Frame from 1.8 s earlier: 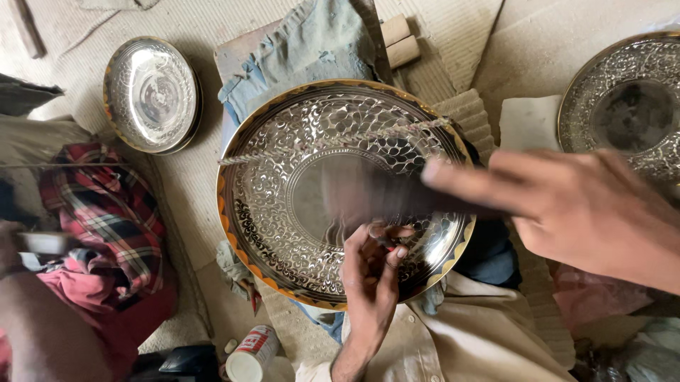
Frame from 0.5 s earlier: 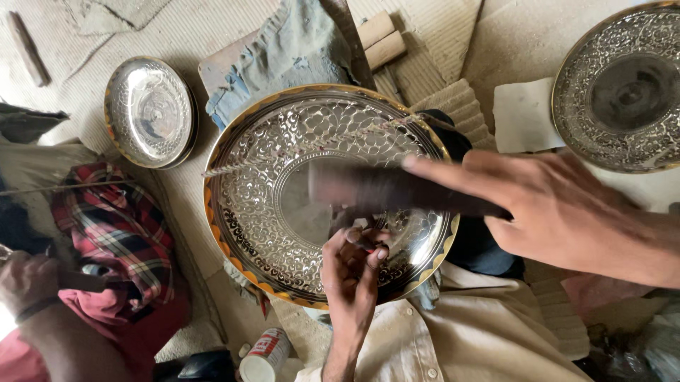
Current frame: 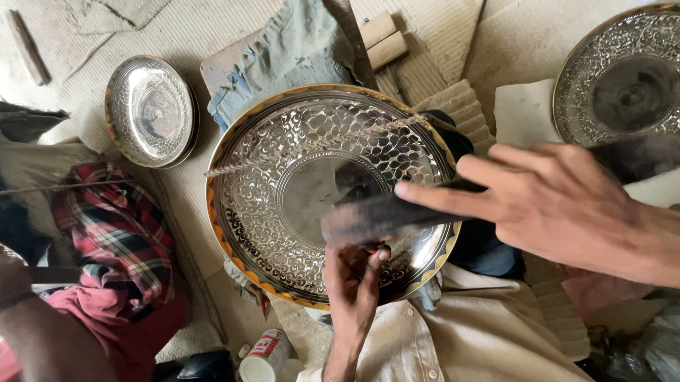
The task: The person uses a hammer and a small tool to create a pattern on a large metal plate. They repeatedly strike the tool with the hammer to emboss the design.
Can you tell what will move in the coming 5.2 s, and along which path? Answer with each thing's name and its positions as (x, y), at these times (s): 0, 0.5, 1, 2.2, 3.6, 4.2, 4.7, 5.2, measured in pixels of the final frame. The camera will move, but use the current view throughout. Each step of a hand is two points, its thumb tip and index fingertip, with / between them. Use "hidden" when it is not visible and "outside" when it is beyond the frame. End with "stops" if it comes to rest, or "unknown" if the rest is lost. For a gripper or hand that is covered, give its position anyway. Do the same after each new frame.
dark wooden mallet stick: (462, 196) (432, 186) (426, 190) (447, 201) (442, 201) (451, 199) (564, 232) (585, 251)
small metal chisel with red band: (370, 248) (367, 244) (363, 245) (356, 252) hidden hidden (240, 261) (412, 222)
left hand: (379, 254)/(365, 240) (377, 257)/(362, 236) (376, 256)/(359, 239) (369, 253)/(342, 235) (376, 251)/(360, 239) (376, 249)/(365, 230) (265, 264)/(231, 248) (388, 242)/(418, 208)
right hand: (495, 193)/(402, 175) (491, 195)/(406, 174) (481, 195)/(416, 161) (484, 194)/(393, 173) (493, 185)/(401, 177) (512, 181)/(432, 178) (493, 235)/(539, 190) (525, 268)/(530, 277)

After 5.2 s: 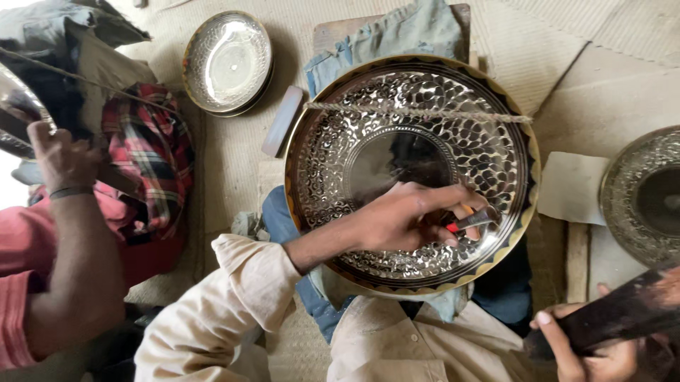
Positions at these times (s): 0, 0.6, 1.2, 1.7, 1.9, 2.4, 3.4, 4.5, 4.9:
dark wooden mallet stick: (616, 315) (643, 334) (621, 306) (564, 278) (562, 274) (630, 287) (572, 274) (639, 365) (640, 348)
small metal chisel with red band: (471, 221) (486, 255) (487, 256) (483, 256) (483, 255) (487, 256) (489, 250) (496, 279) (497, 280)
left hand: (436, 234)/(485, 207) (434, 243)/(503, 244) (432, 246)/(503, 244) (430, 250)/(491, 249) (432, 248)/(499, 247) (431, 250)/(500, 245) (437, 242)/(509, 238) (459, 270)/(515, 275) (460, 272)/(514, 276)
right hand: (547, 316)/(550, 326) (569, 335)/(611, 327) (568, 319)/(594, 288) (576, 312)/(576, 298) (579, 309)/(592, 273) (579, 306)/(597, 270) (588, 297)/(602, 289) (589, 335)/(633, 322) (582, 337)/(611, 316)

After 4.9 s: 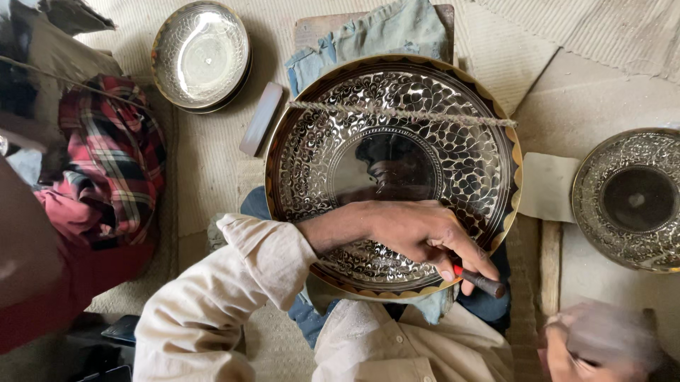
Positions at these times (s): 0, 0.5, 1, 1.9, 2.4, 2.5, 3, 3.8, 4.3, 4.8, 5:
dark wooden mallet stick: (608, 340) (551, 307) (618, 339) (556, 293) (548, 251) (544, 240) (482, 225) (473, 216) (469, 209) (472, 218) (472, 210)
small metal chisel with red band: (479, 280) (475, 281) (478, 282) (481, 258) (383, 216) (387, 216) (392, 226) (394, 227) (396, 228) (393, 233) (398, 229)
left hand: (443, 272)/(496, 276) (444, 276)/(493, 278) (446, 279)/(496, 282) (446, 255)/(503, 252) (397, 229)/(382, 202) (398, 232)/(383, 205) (398, 238)/(396, 216) (401, 241)/(397, 221) (401, 240)/(402, 219) (401, 240)/(402, 223) (402, 241)/(407, 221)
right hand: (555, 330)/(582, 310) (560, 323)/(581, 307) (555, 324)/(571, 312) (546, 309)/(585, 297) (501, 276)/(522, 264) (517, 275)/(543, 253) (524, 259)/(504, 201) (534, 233)/(477, 195) (532, 234)/(490, 183) (527, 234)/(485, 194) (534, 232)/(489, 193)

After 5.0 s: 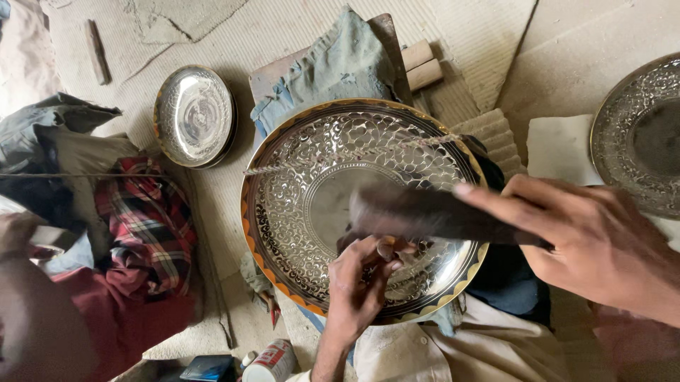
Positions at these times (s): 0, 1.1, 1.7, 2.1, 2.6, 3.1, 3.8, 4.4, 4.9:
dark wooden mallet stick: (457, 216) (458, 224) (454, 233) (443, 225) (452, 231) (444, 221) (452, 226) (447, 217) (545, 220)
small metal chisel with red band: (387, 251) hidden hidden (373, 259) (374, 258) (375, 257) (381, 264) (379, 257) (402, 252)
left hand: (395, 261)/(392, 243) (384, 256)/(373, 238) (382, 273)/(369, 256) (382, 274)/(373, 257) (384, 272)/(377, 257) (387, 270)/(381, 254) (384, 268)/(380, 252) (387, 265)/(379, 253) outside
right hand: (530, 222)/(464, 199) (541, 221)/(449, 207) (526, 227)/(440, 219) (514, 223)/(438, 208) (519, 230)/(439, 197) (514, 227)/(440, 200) (514, 219)/(454, 191) (520, 211)/(442, 200) (512, 242)/(526, 200)

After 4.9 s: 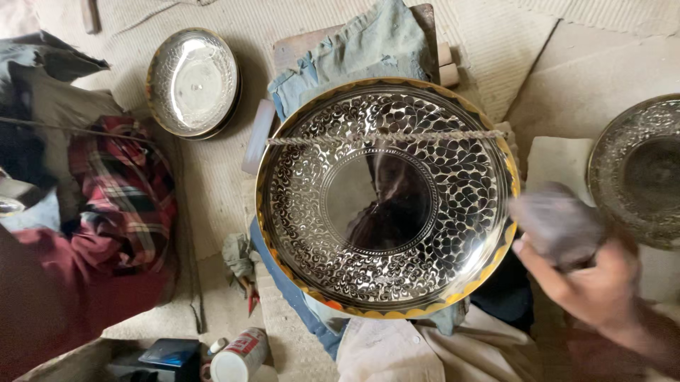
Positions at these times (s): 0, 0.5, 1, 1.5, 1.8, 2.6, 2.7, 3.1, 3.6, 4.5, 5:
dark wooden mallet stick: (563, 228) (572, 254) (618, 240) (613, 235) (679, 221) (584, 225) (608, 209) (616, 209) (599, 224) (633, 179) (622, 236)
small metal chisel with red band: (413, 246) (441, 244) (473, 241) (478, 258) (477, 255) (475, 255) (476, 254) (476, 254) (475, 256) (470, 250) (447, 232)
left hand: outside/(375, 381) outside (468, 266)/(480, 218) (456, 269)/(488, 235) (455, 270)/(486, 231) (464, 275)/(486, 235) (456, 272)/(487, 235) (447, 267)/(486, 238) (460, 272)/(481, 245) (459, 268)/(476, 230) (455, 260)/(450, 216)
right hand: (525, 247)/(549, 206) (504, 273)/(522, 257) (571, 295)/(591, 272) (592, 277)/(619, 230) (616, 267)/(636, 249) (608, 259)/(620, 216) (612, 259)/(625, 213) (620, 260)/(624, 198) (635, 256)/(617, 193) (609, 248)/(605, 176) (529, 259)/(591, 208)

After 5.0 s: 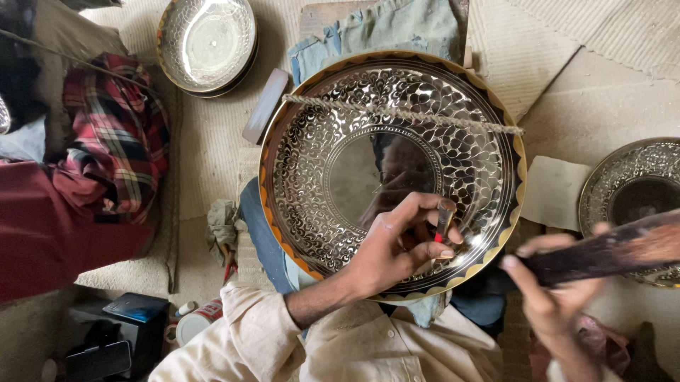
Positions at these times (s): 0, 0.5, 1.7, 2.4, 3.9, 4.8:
dark wooden mallet stick: (606, 253) (592, 218) (560, 200) (521, 221) (601, 195) (519, 220)
small metal chisel with red band: (443, 222) (454, 237) (452, 236) (448, 241) (444, 232) (443, 238)
left hand: (446, 250)/(449, 207) (439, 251)/(461, 217) (439, 255)/(455, 217) (436, 254)/(456, 218) (436, 246)/(446, 209) (437, 253)/(445, 212)
right hand: (513, 263)/(582, 222) (560, 264)/(592, 220) (571, 258)/(576, 205) (579, 249)/(560, 197) (599, 227)/(610, 222) (574, 249)/(549, 183)

